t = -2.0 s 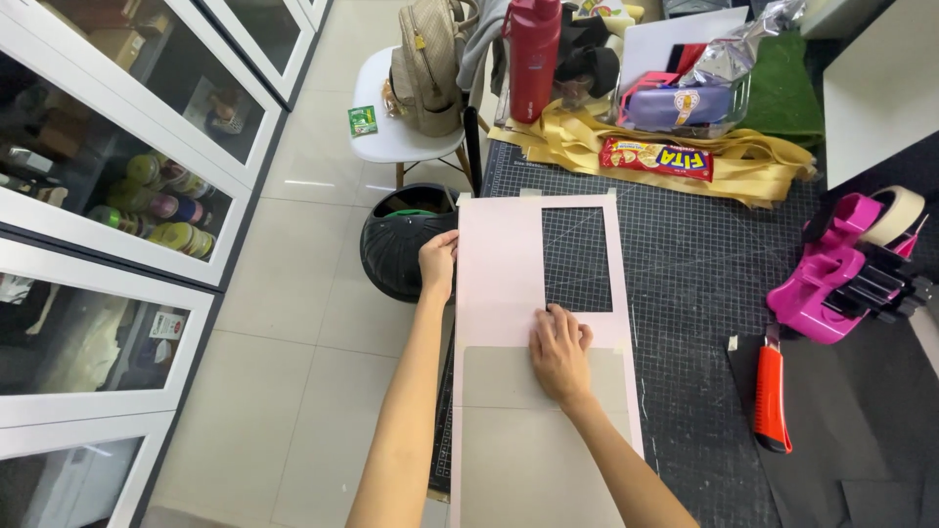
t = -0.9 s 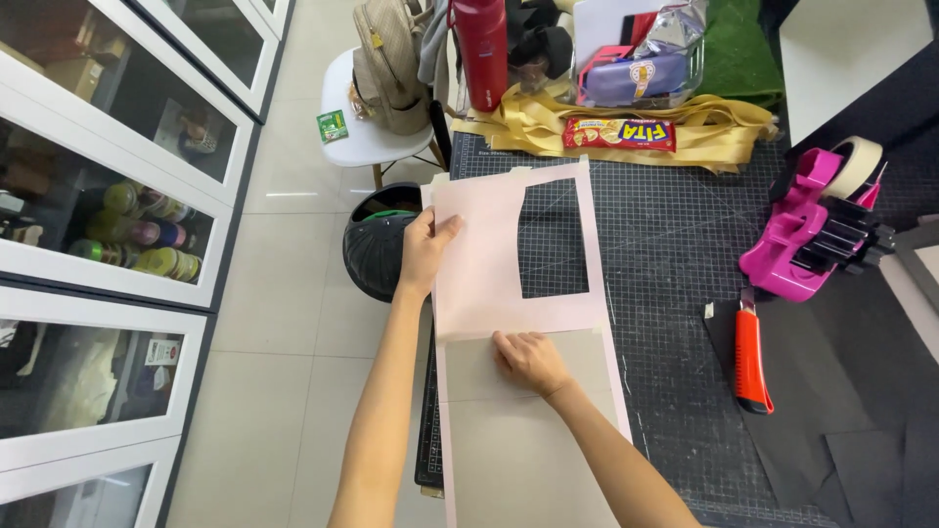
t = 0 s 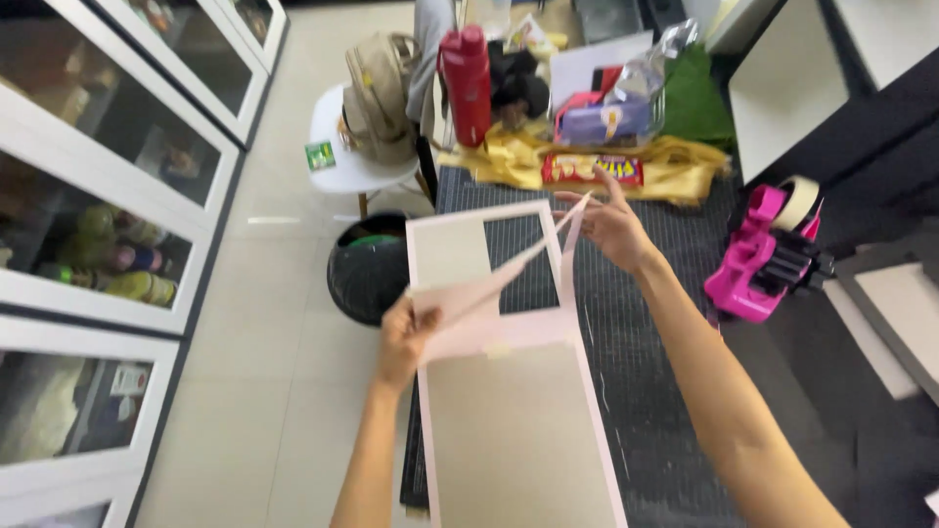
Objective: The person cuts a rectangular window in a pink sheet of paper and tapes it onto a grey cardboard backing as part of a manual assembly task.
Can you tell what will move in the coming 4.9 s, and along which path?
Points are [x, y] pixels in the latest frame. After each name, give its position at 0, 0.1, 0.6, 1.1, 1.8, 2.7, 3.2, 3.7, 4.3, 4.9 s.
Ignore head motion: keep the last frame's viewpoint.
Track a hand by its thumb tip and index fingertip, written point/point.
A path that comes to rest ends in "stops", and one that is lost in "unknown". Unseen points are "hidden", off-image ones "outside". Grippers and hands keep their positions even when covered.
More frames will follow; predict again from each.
pink sheet with window: [491, 305] [488, 302] [484, 270] [481, 315] [489, 275] [494, 329] [490, 432] [491, 446] [506, 438] [510, 442]
left hand: [445, 307]/[443, 307] [426, 297]/[426, 295] [437, 347]/[431, 337] [452, 368]/[451, 355] [487, 339]/[476, 340] [501, 392]/[493, 394] [496, 497]/[487, 491] [498, 527]/[484, 503] [498, 520]/[485, 508] outside/[487, 518]
right hand: [592, 213]/[582, 177] [597, 242]/[566, 232] [566, 332]/[568, 319] [580, 343]/[588, 326] [521, 345]/[559, 333] [518, 417]/[545, 401] [499, 527]/[497, 519] outside outside outside

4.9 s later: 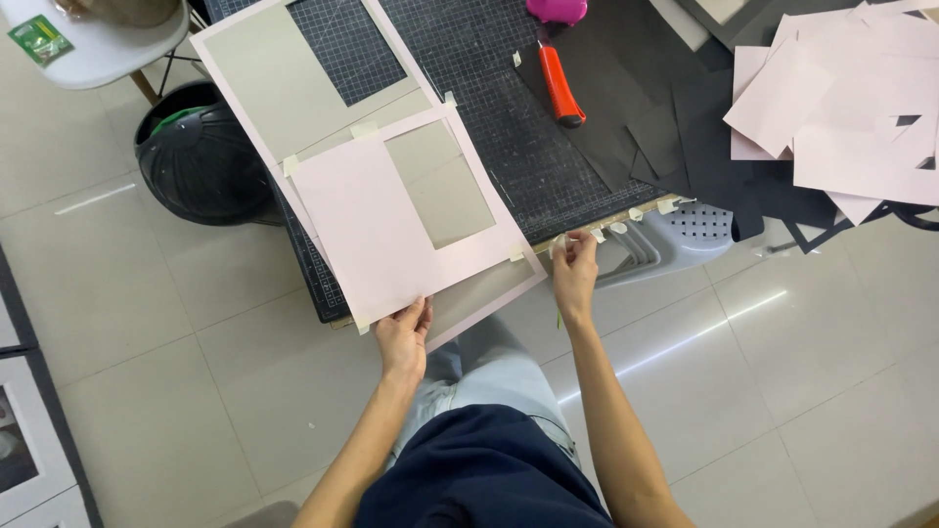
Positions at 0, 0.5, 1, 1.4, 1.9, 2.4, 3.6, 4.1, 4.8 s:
pink sheet with window: [402, 217] [403, 219] [387, 223] [384, 229] [411, 232] [402, 242] [383, 243] [373, 256] [389, 255]
left hand: [424, 295]/[411, 292] [414, 295]/[406, 295] [468, 275]/[463, 278] [462, 274]/[458, 279] [460, 320]/[459, 320] [427, 347]/[417, 328] [297, 269]/[302, 266] [260, 246]/[241, 228] [370, 154]/[357, 147]
right hand: [557, 251]/[569, 238] [502, 273]/[506, 259] [487, 282]/[490, 279] [552, 244]/[555, 243] [411, 299]/[403, 273] [293, 307]/[286, 300] [466, 168]/[457, 167] [550, 259]/[551, 255] [354, 141]/[366, 120]

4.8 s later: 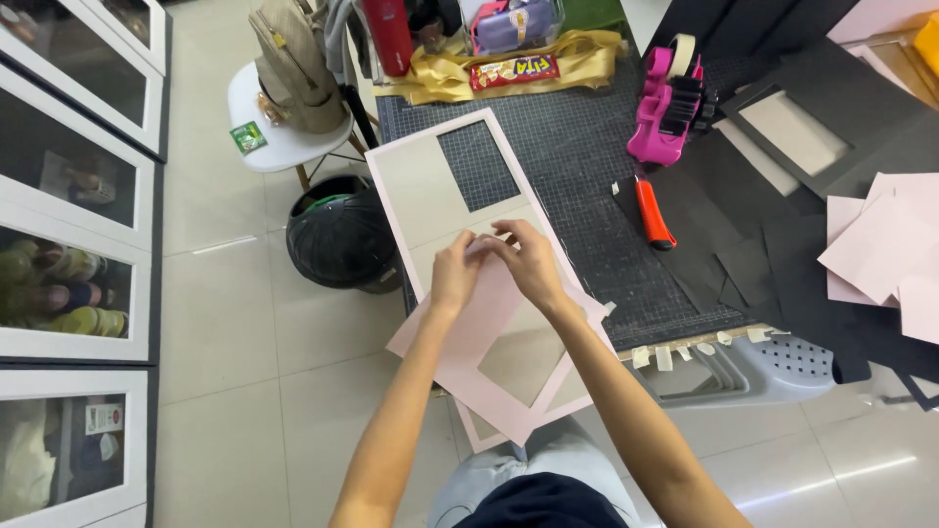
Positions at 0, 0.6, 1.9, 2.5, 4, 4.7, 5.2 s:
pink sheet with window: [491, 337] [481, 341] [470, 317] stops
left hand: [490, 252]/[481, 245] [488, 260]/[482, 261] [495, 237]/[480, 210] [576, 355]/[575, 313] stops
right hand: [485, 242]/[495, 227] [528, 263]/[535, 266] [611, 307]/[661, 255] [581, 348]/[610, 307] [643, 352]/[646, 368] [642, 351]/[654, 367] [660, 340]/[660, 349]

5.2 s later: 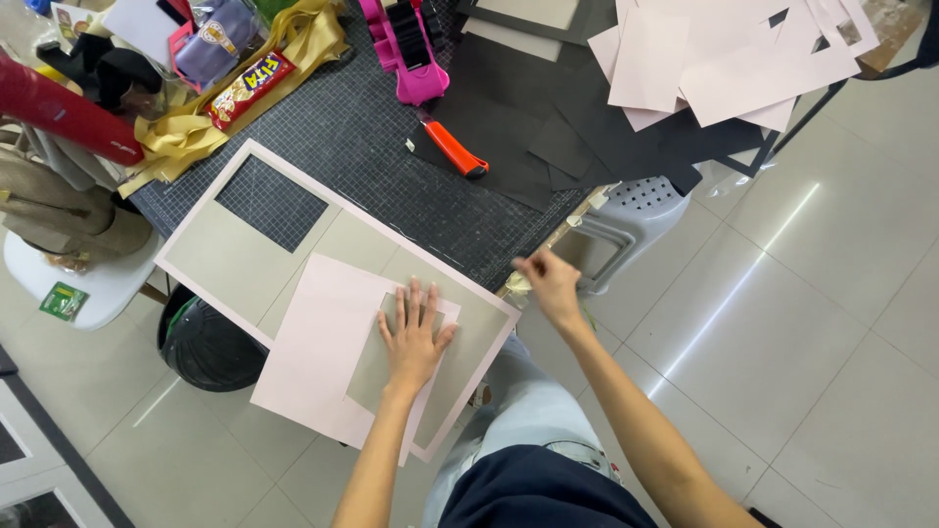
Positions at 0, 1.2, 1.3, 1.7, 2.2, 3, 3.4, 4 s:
wad of masking tape: [518, 285] [518, 285] [518, 285] [518, 285] [518, 285] [456, 197] [406, 151] [359, 285]
left hand: [457, 325]/[435, 288] [454, 324]/[433, 288] [454, 325]/[433, 289] [455, 326]/[434, 289] [456, 324]/[434, 287] [456, 328]/[436, 291] [456, 326]/[426, 285] [341, 292]/[352, 272]
right hand: [522, 261]/[528, 268] [606, 184]/[608, 188] [592, 198]/[595, 199] [570, 219]/[583, 220] [533, 265]/[539, 267] [460, 193]/[464, 192] [410, 149]/[417, 150] [365, 285]/[358, 283]

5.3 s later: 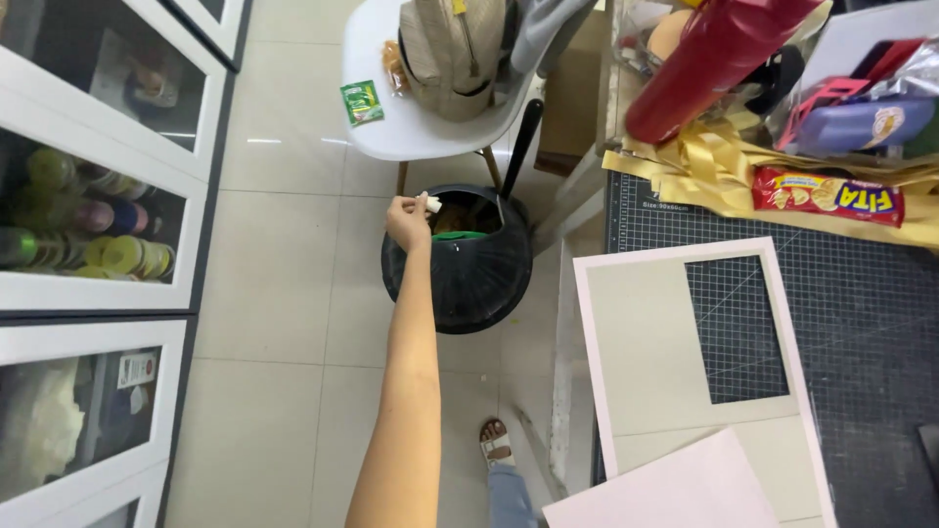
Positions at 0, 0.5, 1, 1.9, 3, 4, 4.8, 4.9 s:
pink sheet with window: [675, 496] [675, 496] outside outside outside outside outside outside
left hand: [426, 197]/[418, 203] [427, 232]/[421, 233] [491, 373]/[495, 389] unknown

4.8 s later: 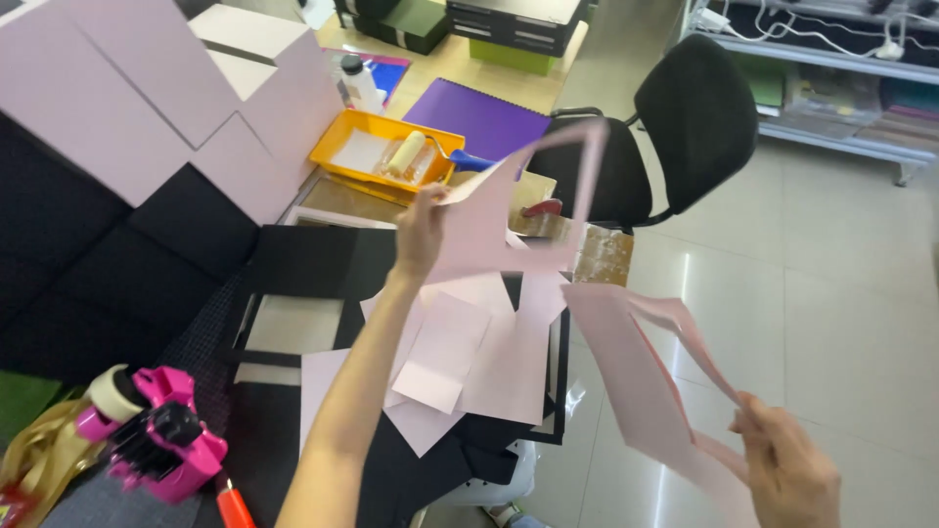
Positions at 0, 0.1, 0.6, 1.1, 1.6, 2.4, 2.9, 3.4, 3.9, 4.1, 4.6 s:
pink sheet with window: [660, 389] [670, 391] [462, 483] [416, 403] [400, 431] [388, 446] [371, 453] [343, 514] hidden hidden hidden
pink sheet with window: [491, 217] [452, 180] [399, 368] [412, 419] [399, 444] hidden hidden hidden hidden hidden hidden
pink sheet with window: [506, 349] [506, 349] [506, 349] [506, 349] [482, 322] [465, 319] outside [369, 469] [375, 463] [372, 458] [284, 455]
pink sheet with window: hidden hidden hidden [466, 323] [466, 323] [466, 323] [466, 323] [466, 323] [466, 323] [468, 313] [506, 267]
left hand: [444, 202]/[441, 196] [383, 201]/[380, 191] [344, 407]/[342, 400] [315, 433]/[343, 413] [343, 457]/[333, 450] [329, 473]/[312, 459] [319, 476]/[307, 461] [286, 476]/[308, 463] [331, 479]/[312, 466] [326, 476]/[313, 469] [272, 479]/[252, 467]
right hand: [749, 423]/[744, 401] [765, 417]/[748, 393] [481, 356]/[516, 402] [444, 332]/[440, 334] [499, 283]/[505, 272] [481, 206]/[476, 203] [365, 336]/[348, 333] [463, 348]/[458, 342] [480, 306]/[488, 296] [539, 269]/[576, 261] [600, 218]/[593, 225]

